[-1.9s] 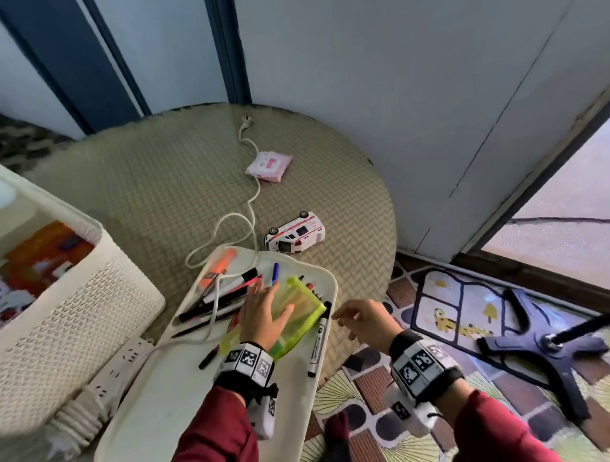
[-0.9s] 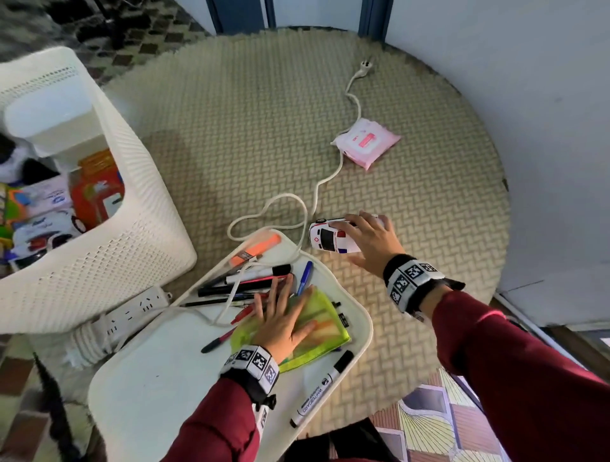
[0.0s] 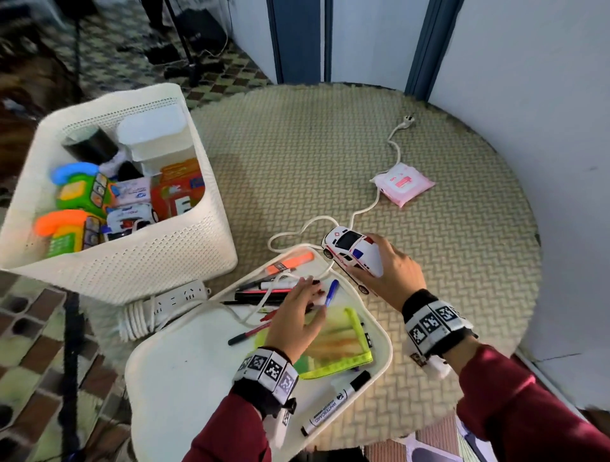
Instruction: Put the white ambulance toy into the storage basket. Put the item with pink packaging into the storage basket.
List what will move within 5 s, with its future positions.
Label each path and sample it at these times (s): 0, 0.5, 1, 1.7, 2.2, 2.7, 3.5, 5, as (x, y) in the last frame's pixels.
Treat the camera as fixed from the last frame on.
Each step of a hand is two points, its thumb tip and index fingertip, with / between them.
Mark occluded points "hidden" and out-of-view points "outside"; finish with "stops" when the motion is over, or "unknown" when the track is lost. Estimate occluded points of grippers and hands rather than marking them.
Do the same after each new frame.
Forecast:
white toy ambulance: (354, 254) (269, 268) (152, 286) (35, 182) (116, 160) (134, 186) stops
green mesh pencil case: (326, 345) (326, 345) (326, 345) (326, 345) hidden hidden hidden (298, 345)
left hand: (324, 303)/(320, 282) (190, 278)/(194, 254) (26, 280)/(44, 254) outside (43, 195)/(33, 163) (41, 196)/(31, 162) (40, 193)/(30, 161) (325, 425)/(341, 416)
right hand: (347, 269)/(365, 238) (253, 282)/(286, 246) (120, 294)/(164, 252) outside/(28, 136) (82, 145)/(105, 129) (103, 176)/(125, 160) (92, 177)/(112, 155) outside

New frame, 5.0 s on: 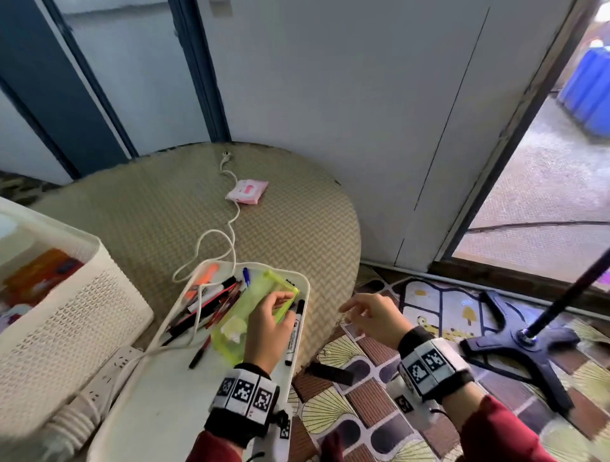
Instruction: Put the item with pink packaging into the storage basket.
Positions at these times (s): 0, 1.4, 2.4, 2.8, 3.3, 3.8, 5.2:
pink wet wipes pack: (248, 191) (248, 191) (255, 198) (268, 196) (290, 191) (308, 203) (209, 331)
green mesh pencil case: (250, 314) (282, 292) stops
left hand: (292, 309)/(296, 295) (287, 229)/(260, 223) (296, 231)/(263, 220) (296, 232)/(262, 221) (295, 229)/(261, 220) (269, 232)/(264, 226) (90, 380)/(78, 358)
right hand: (352, 314)/(341, 313) (304, 198)/(299, 203) (261, 202)/(245, 194) (269, 202)/(263, 188) (284, 186)/(287, 181) (304, 199)/(312, 188) (196, 323)/(212, 296)

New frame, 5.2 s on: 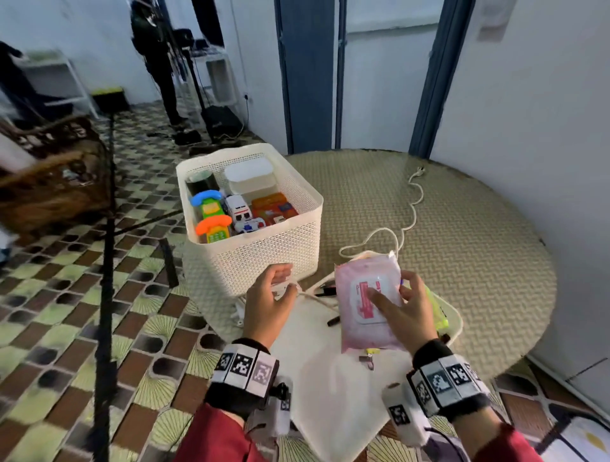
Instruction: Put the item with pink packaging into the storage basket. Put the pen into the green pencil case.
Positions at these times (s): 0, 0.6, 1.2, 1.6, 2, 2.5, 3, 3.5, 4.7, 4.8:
pink wet wipes pack: (370, 301) (242, 211) (251, 164) (261, 155) (263, 176) (260, 184) (256, 191) (259, 197) stops
left hand: (288, 282)/(289, 264) (185, 211)/(185, 199) (188, 179)/(190, 170) (197, 165)/(199, 158) (201, 160)/(206, 149) (200, 164)/(208, 153) (196, 167)/(209, 154) (196, 167)/(209, 153) (266, 168)/(275, 165) (288, 205)/(298, 202)
right hand: (364, 289)/(385, 276) (253, 203)/(284, 172) (261, 158)/(282, 130) (268, 148)/(289, 131) (270, 173)/(289, 162) (275, 188)/(278, 178) (256, 194)/(267, 182) (253, 206)/(265, 192) (327, 206)/(323, 201) (352, 248)/(346, 242)

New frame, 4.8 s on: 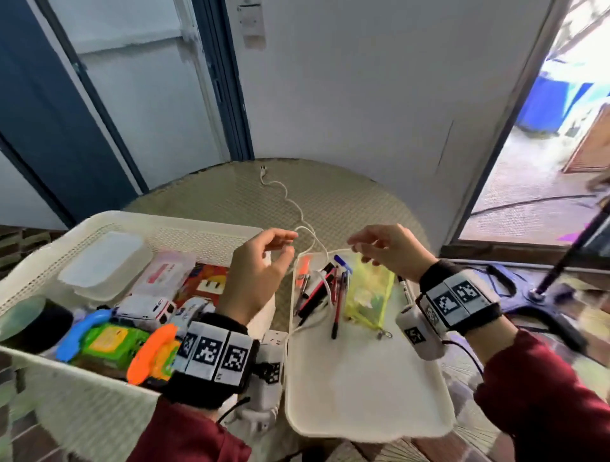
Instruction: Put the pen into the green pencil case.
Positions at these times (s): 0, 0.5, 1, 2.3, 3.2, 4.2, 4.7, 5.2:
green mesh pencil case: (370, 294) (370, 294) (372, 290) (359, 307) (337, 355) (354, 356) (352, 355) (349, 352)
white marker with black cap: hidden (408, 287) (408, 287) (403, 286) (362, 306) (328, 312) (337, 355) (337, 365)
left hand: (294, 248)/(302, 238) (355, 305)/(362, 295) (368, 311)/(364, 291) (345, 305)/(347, 289) (321, 353)/(312, 337) (337, 353)/(331, 341) (329, 351)/(331, 331) (343, 346)/(322, 322)
right hand: (362, 249)/(352, 248) (424, 313)/(412, 310) (398, 319)/(390, 307) (409, 301)/(407, 290) (382, 307)/(375, 296) (343, 332)/(346, 332) (354, 341)/(338, 332) (383, 295)/(368, 291)

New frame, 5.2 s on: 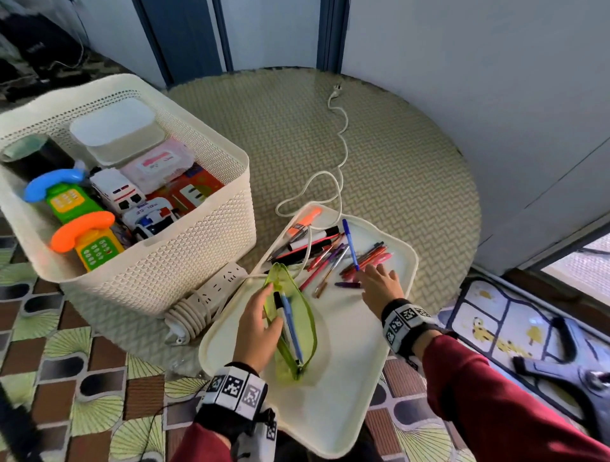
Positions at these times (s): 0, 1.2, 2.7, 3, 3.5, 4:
green mesh pencil case: (290, 322) (313, 316) (315, 319) (313, 320) (303, 325) (297, 328)
blue ballpoint pen: (351, 245) (356, 265) (297, 323) stops
bunch of orange and red pens: (370, 259) (352, 267) (354, 261) (349, 258) (344, 274) (320, 288)
left hand: (279, 315)/(273, 282) (293, 318)/(278, 295) (287, 322)/(282, 308) (285, 323)/(278, 311) (274, 329)/(266, 320) (265, 338)/(257, 326)
right hand: (367, 288)/(356, 275) (372, 272)/(364, 259) (367, 258)/(357, 247) (368, 258)/(356, 254) (362, 269)/(352, 264) (335, 278)/(324, 275)

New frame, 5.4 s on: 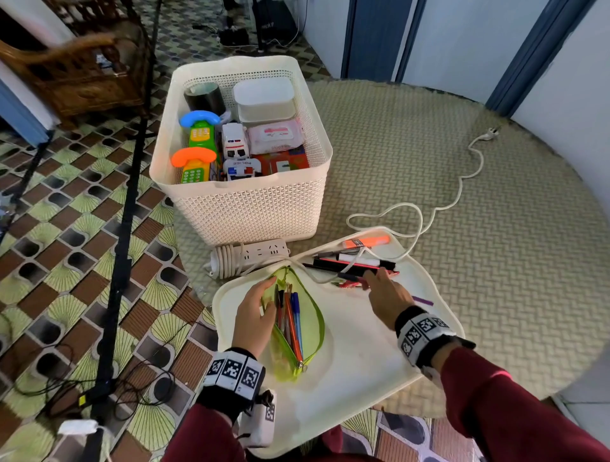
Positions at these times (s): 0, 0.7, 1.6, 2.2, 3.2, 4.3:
bunch of red and purple pens: (367, 284) (366, 289) (409, 282) (337, 282) (280, 311) (280, 311)
green and white pen: hidden (358, 307) (358, 307) (358, 307) (358, 307) (332, 315)
left hand: (270, 302)/(276, 278) (268, 303)/(277, 278) (272, 307)/(277, 278) (279, 316)/(272, 279) (277, 323)/(270, 271) (274, 323)/(269, 273)
right hand: (375, 292)/(364, 280) (372, 296)/(373, 289) (398, 286)/(402, 300) (315, 267)/(312, 280) (363, 310)/(359, 298) (361, 311)/(356, 308)

